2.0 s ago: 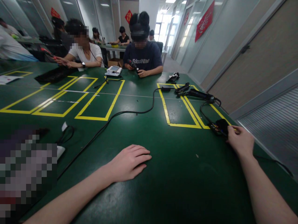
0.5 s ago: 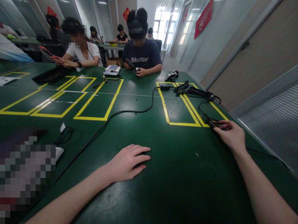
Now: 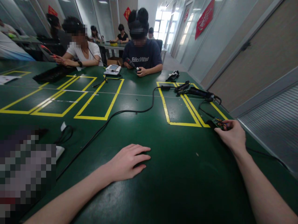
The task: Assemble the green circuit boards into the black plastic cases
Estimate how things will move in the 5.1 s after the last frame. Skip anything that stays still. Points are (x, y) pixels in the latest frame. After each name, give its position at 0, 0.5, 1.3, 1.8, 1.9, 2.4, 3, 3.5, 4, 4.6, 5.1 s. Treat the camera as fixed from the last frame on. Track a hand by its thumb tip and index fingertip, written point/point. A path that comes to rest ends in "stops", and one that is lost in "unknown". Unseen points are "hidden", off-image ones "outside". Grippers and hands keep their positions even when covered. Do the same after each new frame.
green circuit board with black power cord: (220, 124) (218, 125) (159, 159) (156, 163) (155, 163) (157, 165) (158, 153) (157, 157) (156, 152) (155, 149) (155, 147)
black plastic case bottom half: (212, 124) (212, 125) (156, 166) (157, 172) (158, 172) (158, 176) (160, 176) (153, 169) (155, 163) (156, 161) (156, 161)
black plastic case lid: (223, 123) (222, 124) (156, 149) (157, 151) (157, 151) (155, 149) (155, 137) stops
left hand: (144, 165)/(151, 160) (145, 165)/(151, 160) (149, 166)/(153, 154) (149, 166)/(153, 156) (148, 167)/(153, 156) (148, 178)/(155, 150) (149, 173)/(151, 148) (143, 169)/(150, 152) (143, 154)/(148, 147) (142, 148)/(142, 147) (142, 147)/(131, 152)
right hand: (215, 128)/(221, 124) (215, 127)/(217, 126) (160, 163)/(154, 157) (158, 167)/(151, 161) (158, 168)/(152, 161) (158, 170)/(152, 161) (160, 156)/(156, 147) (159, 163)/(153, 151) (161, 157)/(154, 148) (166, 148)/(162, 143) (168, 142)/(175, 153)

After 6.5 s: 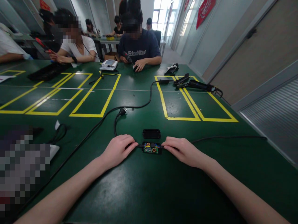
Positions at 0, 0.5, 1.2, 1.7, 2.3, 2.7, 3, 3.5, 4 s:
black plastic case lid: (152, 133) (152, 133) (152, 133) (152, 133) (151, 136) (151, 136) (151, 138) (152, 146) (150, 147)
left hand: (137, 143)/(133, 148) (139, 148)/(143, 147) (139, 146)/(144, 145) (141, 154)/(145, 136) (139, 151)/(145, 139) (139, 150)/(144, 141) (138, 149)/(144, 141) (139, 148)/(143, 145) (140, 148)/(141, 144)
right hand: (164, 146)/(161, 151) (163, 146)/(159, 146) (162, 148)/(159, 148) (163, 139)/(158, 135) (161, 140)/(159, 139) (160, 140)/(159, 139) (160, 139)/(160, 140) (164, 142)/(161, 143) (160, 154)/(154, 148)

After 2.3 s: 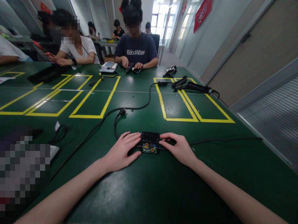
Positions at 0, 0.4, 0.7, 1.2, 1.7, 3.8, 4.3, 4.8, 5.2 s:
black plastic case bottom half: (150, 150) (150, 150) (150, 150) (150, 150) (149, 153) hidden hidden hidden (163, 139)
black plastic case lid: (150, 137) (149, 137) (150, 139) (150, 147) (149, 147) hidden hidden hidden (164, 134)
left hand: (139, 152)/(144, 139) (138, 150)/(143, 142) (138, 150)/(143, 141) (138, 148)/(142, 146) (139, 148)/(140, 144) unknown
right hand: (159, 141)/(158, 139) (159, 140)/(157, 139) (159, 140)/(158, 140) (162, 142)/(159, 144) (159, 154)/(153, 149) unknown

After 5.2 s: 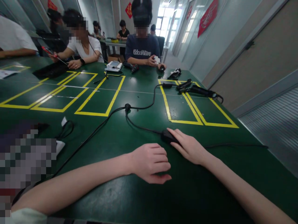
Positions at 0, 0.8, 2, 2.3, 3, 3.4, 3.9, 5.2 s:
green circuit board with black power cord: hidden hidden hidden (227, 124) (229, 123) (190, 133) (165, 162) (157, 153)
black plastic case bottom half: (169, 140) hidden (225, 127) (225, 127) (221, 129) (185, 136) (164, 172) (154, 168)
black plastic case lid: (169, 136) hidden (225, 123) (227, 122) (219, 124) (184, 126) hidden (156, 139)
left hand: (169, 175)/(163, 168) (163, 170)/(155, 168) (163, 169)/(154, 167) (163, 169)/(154, 167) (163, 169)/(155, 168) (165, 166)/(156, 165) (168, 172)/(164, 157) (146, 152)/(152, 144)

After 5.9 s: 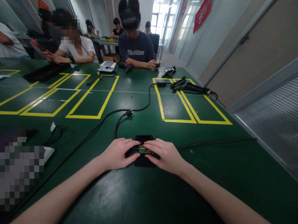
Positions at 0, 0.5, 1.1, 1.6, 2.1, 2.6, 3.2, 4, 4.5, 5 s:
black plastic case bottom half: (145, 162) (144, 158) (143, 159) (143, 155) (144, 154) (144, 154) (144, 154) (146, 157) stops
black plastic case lid: (144, 139) (144, 139) (144, 139) (144, 139) (144, 139) (144, 139) (140, 139) (140, 152) stops
left hand: (138, 153)/(140, 145) (137, 149)/(138, 142) (132, 149)/(131, 150) (130, 153)/(130, 155) (133, 150)/(134, 152) (134, 150)/(135, 154) (133, 150)/(139, 143) (135, 157)/(144, 148) (138, 160)/(142, 147) (137, 158)/(147, 146)
right hand: (146, 155)/(141, 148) (155, 152)/(152, 142) (156, 151)/(161, 156) (155, 154)/(152, 155) (156, 149)/(156, 155) (155, 149)/(155, 153) (156, 150)/(147, 146) (157, 158)/(157, 157) (152, 159)/(149, 154) (151, 158)/(147, 152)

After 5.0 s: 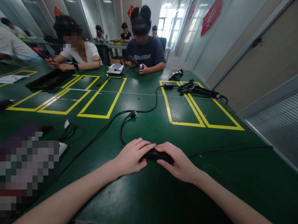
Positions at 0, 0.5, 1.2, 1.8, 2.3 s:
left hand: (144, 158)/(155, 147) (154, 160)/(154, 150) (156, 165)/(156, 146) (156, 166)/(147, 158) (155, 167)/(147, 158)
right hand: (158, 160)/(155, 153) (157, 160)/(155, 154) (165, 159)/(153, 153) (157, 165)/(153, 155) (156, 165)/(150, 153)

